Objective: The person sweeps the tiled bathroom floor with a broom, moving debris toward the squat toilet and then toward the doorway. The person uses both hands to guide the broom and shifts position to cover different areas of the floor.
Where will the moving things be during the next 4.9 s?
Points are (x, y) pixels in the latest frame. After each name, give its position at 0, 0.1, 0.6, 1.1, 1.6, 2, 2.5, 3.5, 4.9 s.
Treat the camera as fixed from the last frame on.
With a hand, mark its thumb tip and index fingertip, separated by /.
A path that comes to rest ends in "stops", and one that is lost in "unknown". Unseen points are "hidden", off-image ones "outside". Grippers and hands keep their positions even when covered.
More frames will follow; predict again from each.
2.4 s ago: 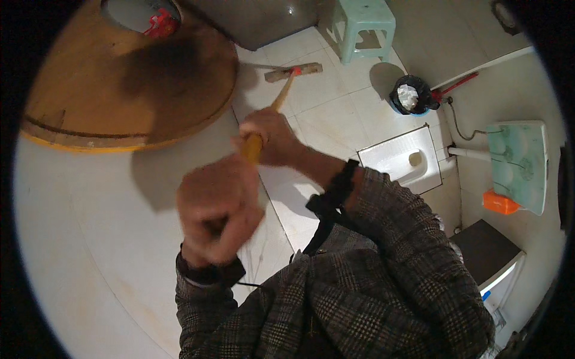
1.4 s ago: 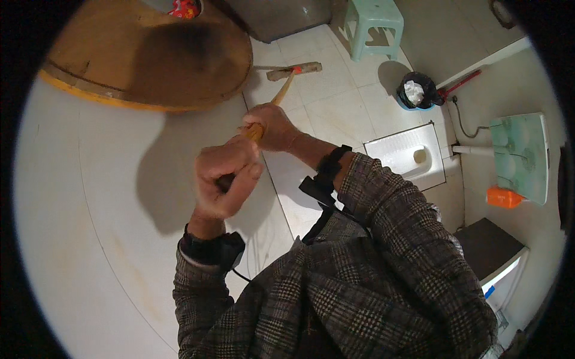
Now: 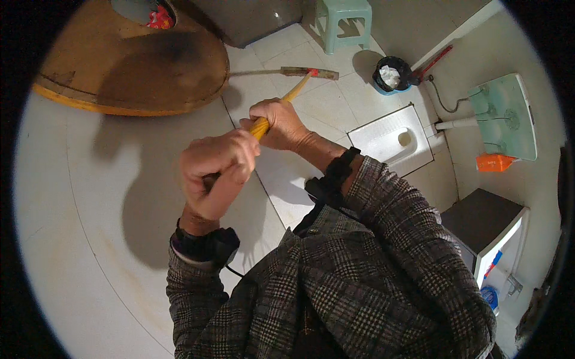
broom with yellow wooden handle: (293, 92) (297, 97) (320, 93) (337, 86) (344, 79) (345, 78) (340, 82) (346, 80) (350, 76)
left hand: (253, 172)/(241, 181) (255, 190)/(240, 197) (291, 182)/(275, 186) (339, 168)/(313, 167) (339, 154)/(310, 158) (336, 158)/(302, 159) (348, 167)/(314, 168) (348, 162)/(317, 163) (354, 147)/(326, 150)
right hand: (246, 129)/(255, 125) (249, 136)/(256, 131) (274, 128)/(292, 126) (303, 117)/(318, 116) (300, 109)/(316, 110) (297, 109)/(313, 110) (300, 112)/(316, 112) (301, 112)/(318, 111) (306, 104)/(319, 104)

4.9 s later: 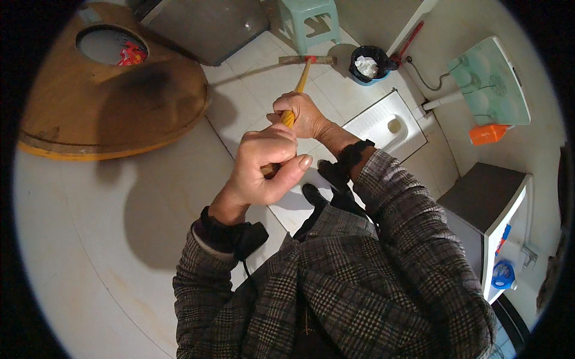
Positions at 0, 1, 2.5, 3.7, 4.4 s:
broom with yellow wooden handle: (301, 84) (306, 91) (307, 109) (256, 101) (239, 62)
left hand: (306, 161)/(278, 170) (312, 184)/(277, 189) (275, 235)/(242, 231) (269, 190)/(242, 199) (268, 126)/(249, 134)
right hand: (270, 120)/(284, 117) (272, 129)/(288, 125) (257, 147)/(277, 145) (243, 155)/(248, 148) (233, 104)/(245, 100)

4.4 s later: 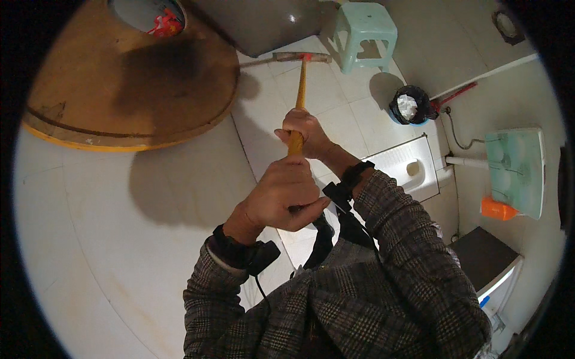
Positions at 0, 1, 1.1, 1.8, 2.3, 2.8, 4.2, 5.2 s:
broom with yellow wooden handle: (301, 94) (282, 94) (280, 101) (285, 100) (297, 116) (300, 111) (310, 84) (317, 89)
left hand: (322, 197)/(301, 202) (302, 188)/(280, 199) (300, 200)/(276, 212) (301, 196)/(275, 208) (304, 238)/(276, 247) (321, 229)/(292, 240) (348, 163)/(331, 170) (333, 180)/(302, 191)
right hand: (277, 134)/(291, 133) (264, 147)/(279, 140) (263, 152)/(277, 147) (260, 149)/(272, 144) (267, 172)/(281, 167) (271, 168)/(280, 162) (297, 128)/(307, 121) (279, 135)/(284, 128)

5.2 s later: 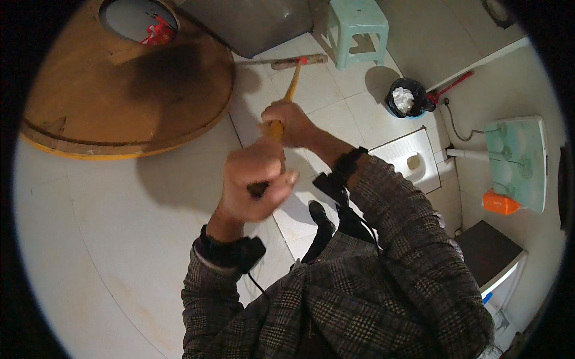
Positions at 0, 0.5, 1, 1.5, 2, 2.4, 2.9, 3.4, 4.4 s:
broom with yellow wooden handle: (291, 90) (292, 111) (297, 130) (293, 131) (294, 130) (292, 138) (274, 115) (263, 111) (229, 113)
left hand: (298, 180)/(270, 192) (299, 230)/(268, 237) (299, 262)/(268, 265) (285, 263)/(253, 265) (281, 247)/(251, 254) (272, 263)/(243, 269) (281, 218)/(259, 225) (268, 227)/(242, 233) (234, 194)/(222, 204)
right hand: (263, 136)/(267, 129) (265, 159)/(277, 155) (270, 182)/(277, 177) (265, 177)/(270, 173) (261, 173)/(267, 169) (254, 178)/(267, 178) (254, 159)/(266, 156) (247, 162)/(258, 158) (222, 159)/(229, 154)

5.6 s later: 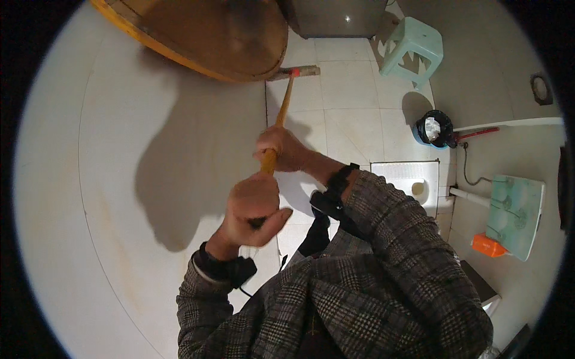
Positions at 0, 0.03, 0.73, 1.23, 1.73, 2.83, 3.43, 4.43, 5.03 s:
broom with yellow wooden handle: (284, 109) (283, 114) (268, 124) (265, 132) (258, 156) (248, 178) (252, 163) (283, 116) (254, 141)
left hand: (292, 214)/(264, 224) (292, 217)/(265, 226) (270, 230)/(244, 238) (255, 244)/(243, 251) (257, 272)/(229, 277) (246, 301)/(218, 301) (260, 275)/(234, 278) (283, 212)/(260, 216) (265, 245)/(240, 252)
right hand: (255, 163)/(266, 158) (255, 164)/(267, 159) (244, 173)/(257, 169) (240, 180)/(249, 175) (239, 198)/(244, 193) (231, 216)/(238, 210) (238, 202)/(250, 198) (265, 152)/(275, 150) (240, 180)/(251, 177)

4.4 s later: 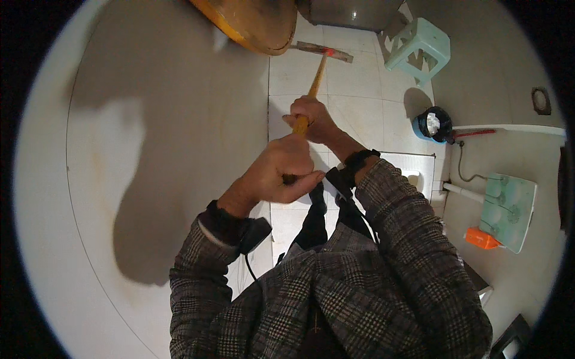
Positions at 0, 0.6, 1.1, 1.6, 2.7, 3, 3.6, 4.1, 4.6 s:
broom with yellow wooden handle: (316, 83) (290, 100) (303, 130) (317, 178) (279, 223) (274, 257) (277, 232) (302, 199) (286, 201)
left hand: (317, 177)/(291, 180) (304, 208)/(275, 216) (312, 260)/(281, 267) (321, 324)/(294, 327) (282, 317)/(260, 321) (274, 357)/(253, 353) (278, 327)/(255, 327) (303, 294)/(276, 295) (291, 331)/(263, 331)
right hand: (285, 122)/(296, 121) (260, 147)/(273, 144) (268, 181)/(283, 178) (277, 228)/(280, 225) (255, 240)/(262, 236) (253, 275)/(260, 272) (253, 243)/(260, 242) (273, 212)/(284, 213) (259, 233)/(272, 234)

